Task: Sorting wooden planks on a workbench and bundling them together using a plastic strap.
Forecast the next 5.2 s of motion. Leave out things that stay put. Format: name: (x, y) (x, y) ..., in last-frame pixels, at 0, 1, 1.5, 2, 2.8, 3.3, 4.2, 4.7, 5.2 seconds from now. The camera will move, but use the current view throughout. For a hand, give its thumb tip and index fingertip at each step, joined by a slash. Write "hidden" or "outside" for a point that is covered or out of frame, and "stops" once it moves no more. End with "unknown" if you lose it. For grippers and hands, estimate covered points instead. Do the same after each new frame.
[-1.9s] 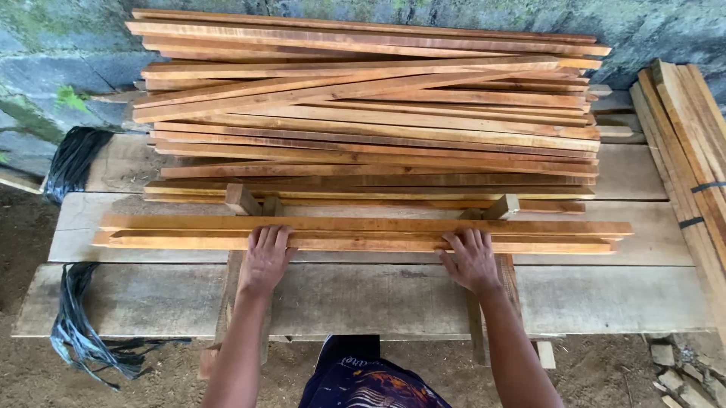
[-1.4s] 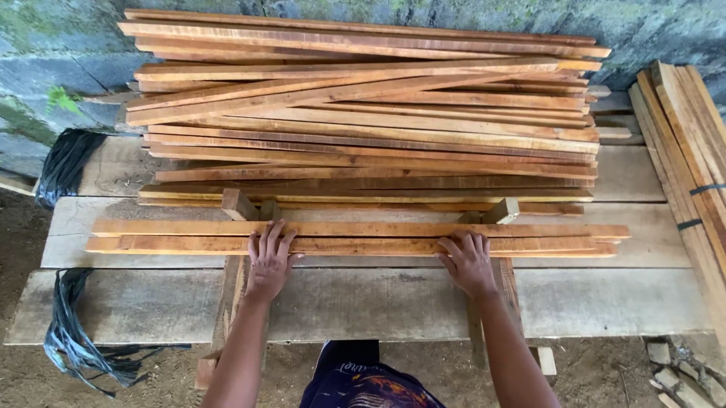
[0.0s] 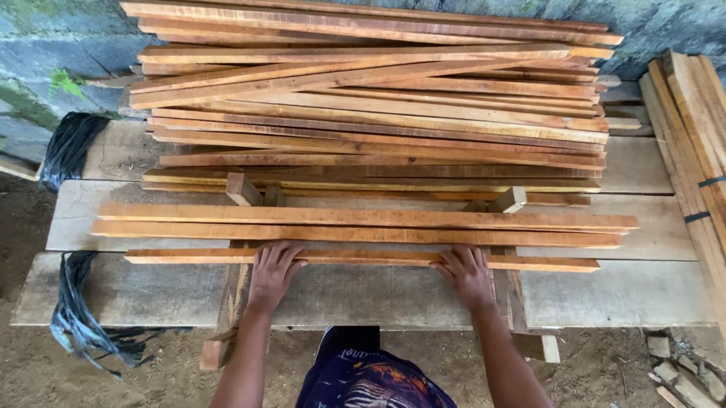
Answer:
dark brown wooden plank: (371, 181) (371, 181) (371, 181) (371, 181) (371, 181) (370, 179) (365, 162) (364, 212) (362, 237)
left hand: (306, 262)/(301, 246) (290, 246)/(285, 238) (283, 237)/(278, 227) (336, 244)/(329, 206) (313, 192)/(312, 179) (302, 191)/(303, 172) (280, 169)/(280, 146) (298, 220)/(291, 196) (294, 242)/(293, 229)
right hand: (434, 263)/(442, 253) (441, 250)/(447, 246) (445, 241)/(456, 237) (400, 246)/(410, 213) (419, 196)/(424, 181) (437, 184)/(432, 168) (471, 175)/(472, 156) (459, 224)/(473, 209) (434, 246)/(439, 231)

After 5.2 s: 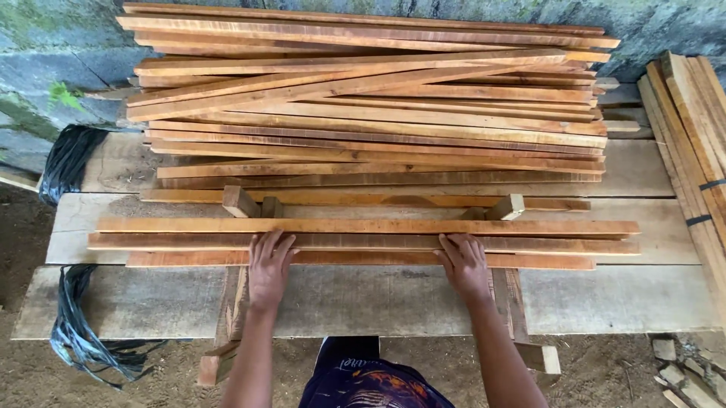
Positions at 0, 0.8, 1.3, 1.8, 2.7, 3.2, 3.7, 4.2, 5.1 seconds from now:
left hand: (295, 249)/(294, 236) (350, 254)/(337, 209) (327, 252)/(311, 217) (302, 252)/(287, 219) (307, 250)/(293, 217) (331, 254)/(318, 222) (334, 247)/(317, 221) (318, 209)/(310, 221) (302, 144)/(302, 122)
right hand: (435, 250)/(440, 236) (392, 256)/(403, 211) (415, 250)/(430, 219) (431, 257)/(445, 220) (415, 253)/(424, 223) (411, 255)/(424, 224) (414, 241)/(425, 222) (418, 214)/(432, 234) (428, 143)/(430, 130)

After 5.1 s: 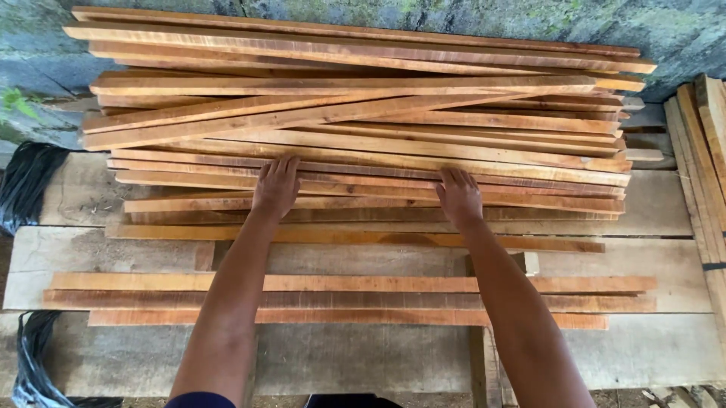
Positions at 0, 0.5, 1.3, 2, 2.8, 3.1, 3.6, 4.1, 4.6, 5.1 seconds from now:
pale yellow wooden plank: (374, 145) (372, 143) (406, 164) (412, 193) (362, 199) (320, 194) (334, 219) (344, 284) (367, 325) (364, 319)
left hand: (297, 182)/(297, 159) (299, 151)/(299, 126) (294, 161)/(295, 142) (298, 202)/(303, 179) (272, 223)/(262, 199) (241, 216)/(219, 182) (244, 232)/(236, 213) (261, 294)/(258, 279) (288, 335)/(279, 322) (281, 328)/(276, 320)
right hand: (437, 186)/(441, 171) (430, 160)/(441, 134) (429, 175)/(441, 160) (469, 207)/(461, 179) (463, 214)/(469, 186) (458, 214)/(476, 185) (472, 230)/(480, 211) (482, 287)/(494, 286) (457, 341)/(466, 331) (460, 332)/(460, 326)

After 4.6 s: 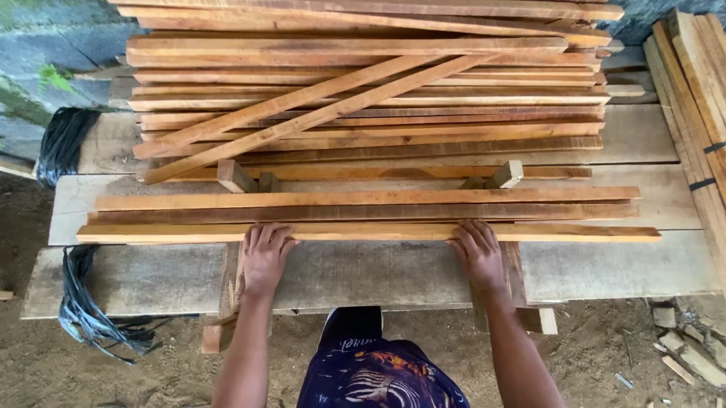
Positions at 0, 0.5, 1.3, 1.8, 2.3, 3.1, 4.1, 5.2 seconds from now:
left hand: (298, 241)/(290, 231) (292, 239)/(288, 232) (293, 238)/(293, 227) (301, 245)/(289, 232) (299, 238)/(294, 225) (304, 236)/(302, 228) (301, 238)/(295, 226) (305, 243)/(307, 190)
right hand: (447, 240)/(455, 230) (452, 238)/(451, 233) (445, 233)/(451, 221) (446, 241)/(452, 228) (442, 235)/(450, 225) (438, 235)/(448, 220) (440, 237)/(447, 222) (447, 243)/(439, 188)

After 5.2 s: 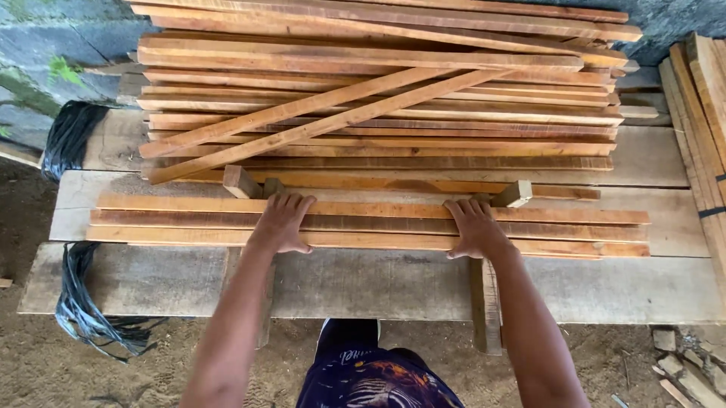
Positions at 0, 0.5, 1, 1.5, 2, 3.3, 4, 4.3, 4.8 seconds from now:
knotty tan-orange wooden plank: (335, 122) (335, 122) (335, 122) (335, 122) (335, 122) (357, 122) (339, 217) (358, 239) (358, 243)
left hand: (309, 252)/(313, 198) (310, 249)/(315, 197) (345, 230)/(322, 205) (336, 199)/(323, 211) (310, 128)/(303, 135) (284, 138)/(278, 120) (301, 227)/(288, 207) (296, 246)/(291, 227) (292, 252)/(292, 238)
right hand: (452, 260)/(447, 204) (418, 250)/(425, 198) (417, 228)/(429, 202) (417, 194)/(435, 212) (430, 126)/(439, 125) (443, 126)/(466, 108) (446, 230)/(452, 212) (434, 251)/(441, 232) (433, 256)/(441, 244)

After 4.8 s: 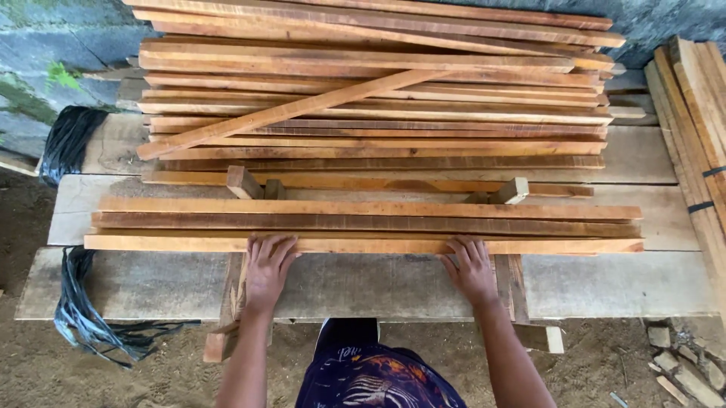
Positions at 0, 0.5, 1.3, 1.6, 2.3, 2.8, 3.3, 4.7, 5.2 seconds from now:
left hand: (299, 254)/(298, 239) (298, 248)/(296, 236) (294, 253)/(288, 240) (297, 248)/(293, 238) (336, 255)/(335, 199) (336, 253)/(335, 201) (334, 257)/(332, 206) (319, 249)/(316, 200) (330, 251)/(332, 199)
right hand: (438, 256)/(446, 244) (438, 249)/(444, 240) (446, 251)/(452, 239) (443, 249)/(447, 237) (403, 253)/(402, 199) (407, 256)/(410, 201) (407, 259)/(411, 206) (385, 254)/(390, 206) (382, 251)/(389, 203)

